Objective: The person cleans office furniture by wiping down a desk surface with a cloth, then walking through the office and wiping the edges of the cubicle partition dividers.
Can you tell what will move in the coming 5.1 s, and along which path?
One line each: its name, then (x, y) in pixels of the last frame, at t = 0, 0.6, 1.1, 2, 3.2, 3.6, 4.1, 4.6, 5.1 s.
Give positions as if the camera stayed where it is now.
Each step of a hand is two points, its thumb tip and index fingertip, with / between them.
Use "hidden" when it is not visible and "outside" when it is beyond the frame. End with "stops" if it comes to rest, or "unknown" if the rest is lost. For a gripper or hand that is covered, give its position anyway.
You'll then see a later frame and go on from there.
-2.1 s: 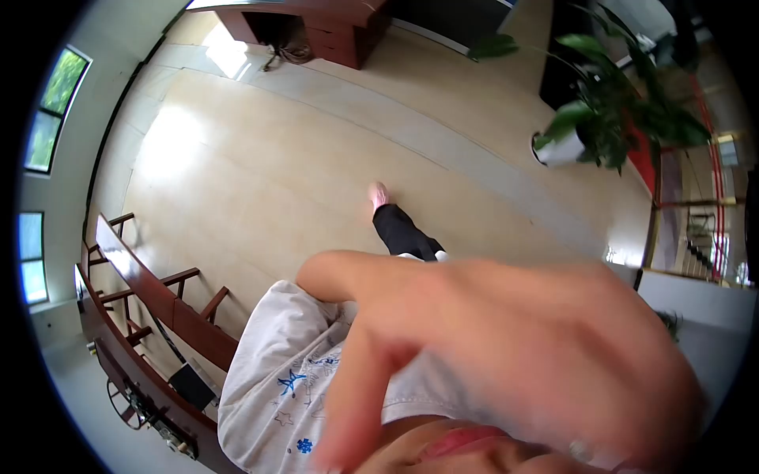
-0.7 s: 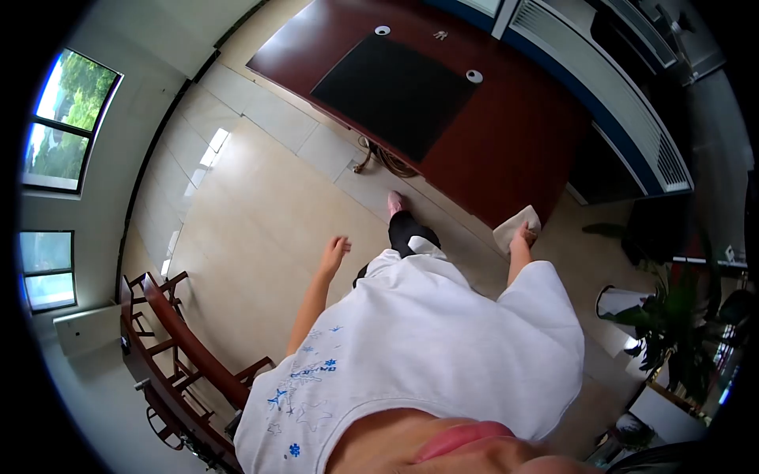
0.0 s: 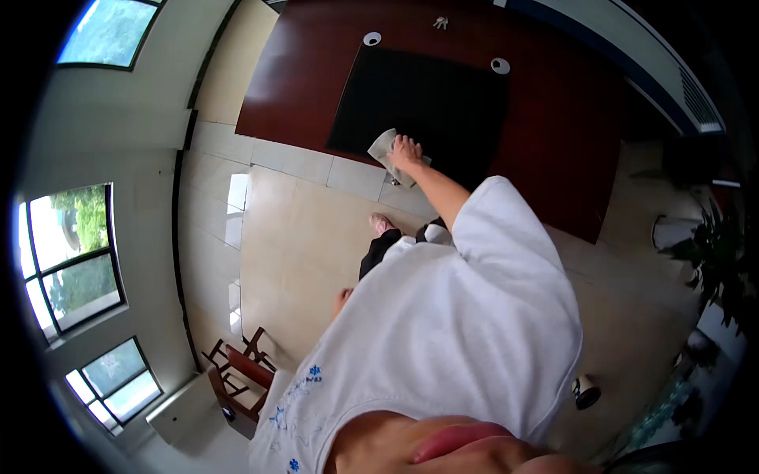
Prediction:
beige cleaning cloth: (393, 154) (489, 195) (346, 131) (436, 100) (524, 166) (438, 30) (329, 60) (480, 132) (431, 148)
bunch of silver keys: (441, 23) (441, 23) (441, 23) (441, 23) (441, 23) (444, 23) outside stops
left hand: (351, 286)/(355, 284) (287, 262)/(289, 261) (308, 231)/(312, 231) (319, 139)/(291, 134) (307, 154)/(289, 134) (308, 153)/(289, 132) (311, 147)/(289, 136) (313, 155)/(292, 138) (302, 155)/(289, 136)
right hand: (391, 154)/(402, 138) (494, 184)/(506, 193) (342, 138)/(342, 123) (429, 101)/(444, 100) (529, 162)/(537, 176) (436, 32)/(447, 35) (335, 64)/(337, 52) (478, 130)/(496, 134) (427, 143)/(447, 149)

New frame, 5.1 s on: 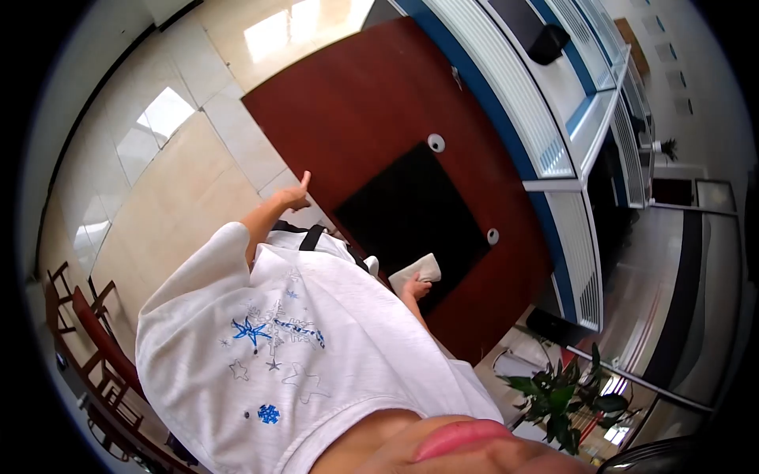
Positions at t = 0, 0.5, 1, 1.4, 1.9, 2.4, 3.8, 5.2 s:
beige cleaning cloth: (415, 274) (294, 147) (354, 210) (366, 210) (327, 66) (255, 80) (400, 17) outside
left hand: (307, 204)/(304, 170) (208, 216)/(210, 219) (183, 242)/(184, 245) (194, 120)/(198, 125) (155, 103)/(155, 110) (171, 62)/(170, 69) outside outside
right hand: (417, 270)/(426, 282) (291, 146)/(313, 148) (352, 206)/(368, 217) (371, 206)/(374, 220) (321, 73)/(337, 73) (249, 89)/(266, 81) (402, 13)/(407, 22) outside

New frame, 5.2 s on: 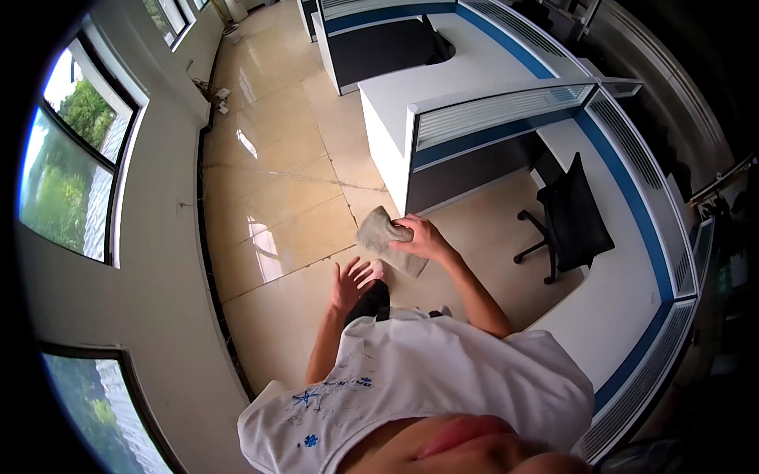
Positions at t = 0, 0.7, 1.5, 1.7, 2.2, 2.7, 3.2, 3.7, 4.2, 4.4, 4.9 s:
beige cleaning cloth: (389, 241) (441, 92) (558, 79) (577, 77) (595, 79) (582, 82) (545, 83) (491, 92) (422, 109) (386, 134) (356, 143)
left hand: (339, 265)/(360, 262) (447, 78)/(441, 79) (563, 67)/(558, 71) (581, 66)/(575, 70) (598, 67)/(591, 70) (582, 70)/(577, 77) (544, 69)/(541, 82) (489, 74)/(493, 84) (425, 85)/(422, 99) (387, 113)/(384, 125) (345, 130)/(347, 143)
right hand: (393, 246)/(397, 227) (457, 86)/(464, 94) (569, 77)/(570, 84) (586, 76)/(587, 83) (602, 76)/(600, 84) (594, 74)/(590, 87) (561, 75)/(558, 88) (508, 80)/(505, 96) (438, 93)/(438, 111) (397, 115)/(404, 135) (374, 129)/(367, 132)

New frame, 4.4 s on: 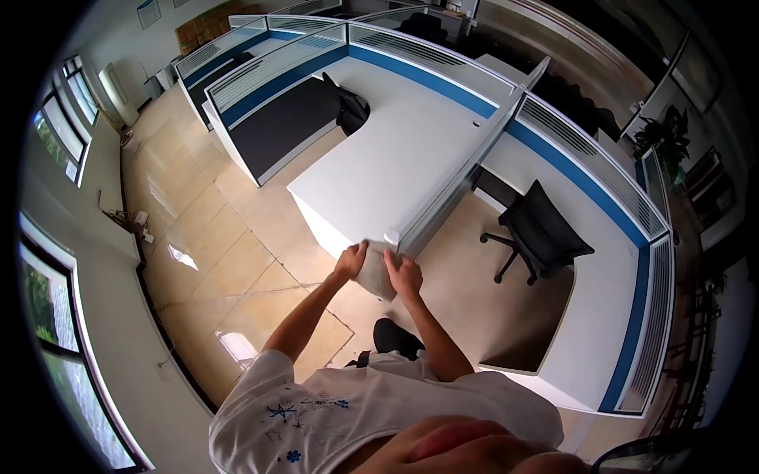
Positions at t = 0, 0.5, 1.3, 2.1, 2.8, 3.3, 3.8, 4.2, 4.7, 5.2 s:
beige cleaning cloth: (376, 270) (341, 283) (219, 201) (201, 82) (257, 53) (307, 33) (337, 24) (332, 24) (287, 44) (241, 64)
left hand: (365, 244)/(362, 253) (318, 269)/(324, 279) (206, 201)/(207, 203) (199, 73)/(197, 77) (259, 48)/(258, 53) (308, 29)/(308, 34) (337, 19)/(335, 24) (329, 19)/(327, 26) (282, 40)/(281, 45) (235, 58)/(233, 63)
right hand: (386, 253)/(396, 265) (356, 264)/(348, 268) (225, 187)/(231, 179) (202, 84)/(209, 81) (259, 47)/(265, 46) (310, 27)/(313, 28) (340, 17)/(343, 20) (337, 18)/(341, 21) (289, 37)/(293, 40) (243, 60)/(245, 62)

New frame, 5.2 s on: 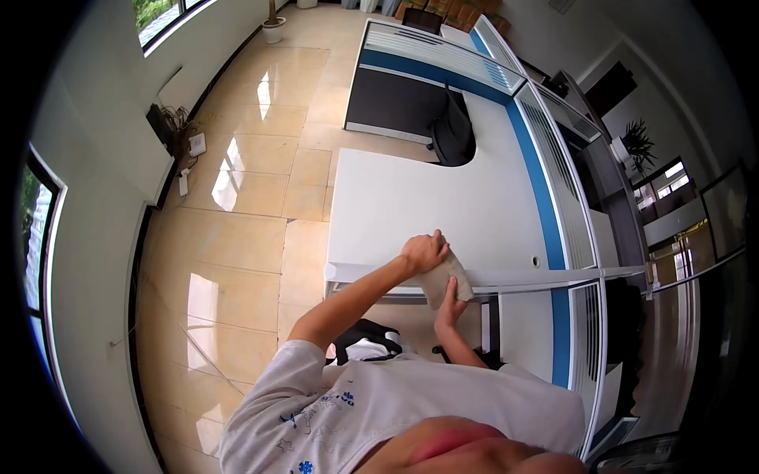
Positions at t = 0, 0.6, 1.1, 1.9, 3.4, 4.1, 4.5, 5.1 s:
beige cleaning cloth: (444, 277) (432, 275) (298, 157) (274, 71) (410, 25) (462, 43) (496, 59) (517, 72)
left hand: (447, 246)/(434, 240) (440, 246)/(434, 239) (299, 146)/(294, 146) (269, 71)/(275, 81) (416, 24)/(414, 26) (468, 40)/(463, 43) (501, 57)/(497, 60) (521, 68)/(514, 72)
right hand: (453, 281)/(453, 277) (443, 278)/(449, 288) (301, 146)/(322, 151) (278, 52)/(285, 60) (417, 24)/(415, 28) (470, 40)/(469, 45) (504, 57)/(503, 62) (525, 67)/(524, 77)

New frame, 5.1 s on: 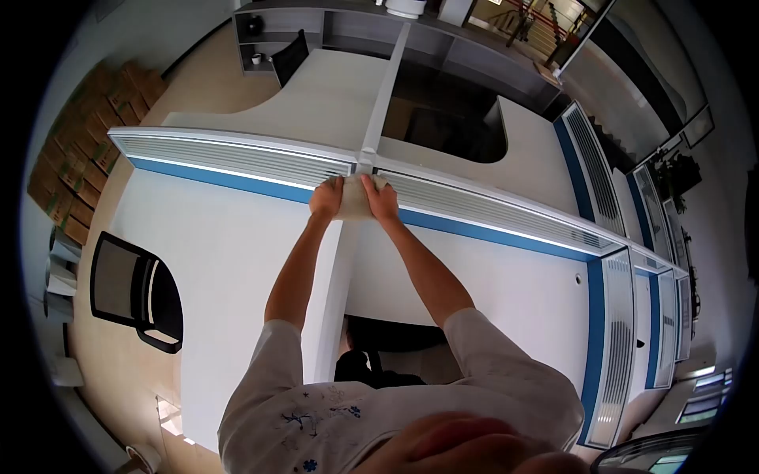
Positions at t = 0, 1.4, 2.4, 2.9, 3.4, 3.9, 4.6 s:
beige cleaning cloth: (355, 198) outside outside (128, 462) (61, 345) (57, 271) (82, 167)
left hand: (341, 177)/(332, 189) outside outside (128, 459)/(133, 457) (57, 340)/(60, 340) (53, 269)/(57, 270) (81, 159)/(86, 157)
right hand: (362, 177)/(372, 185) outside outside unknown

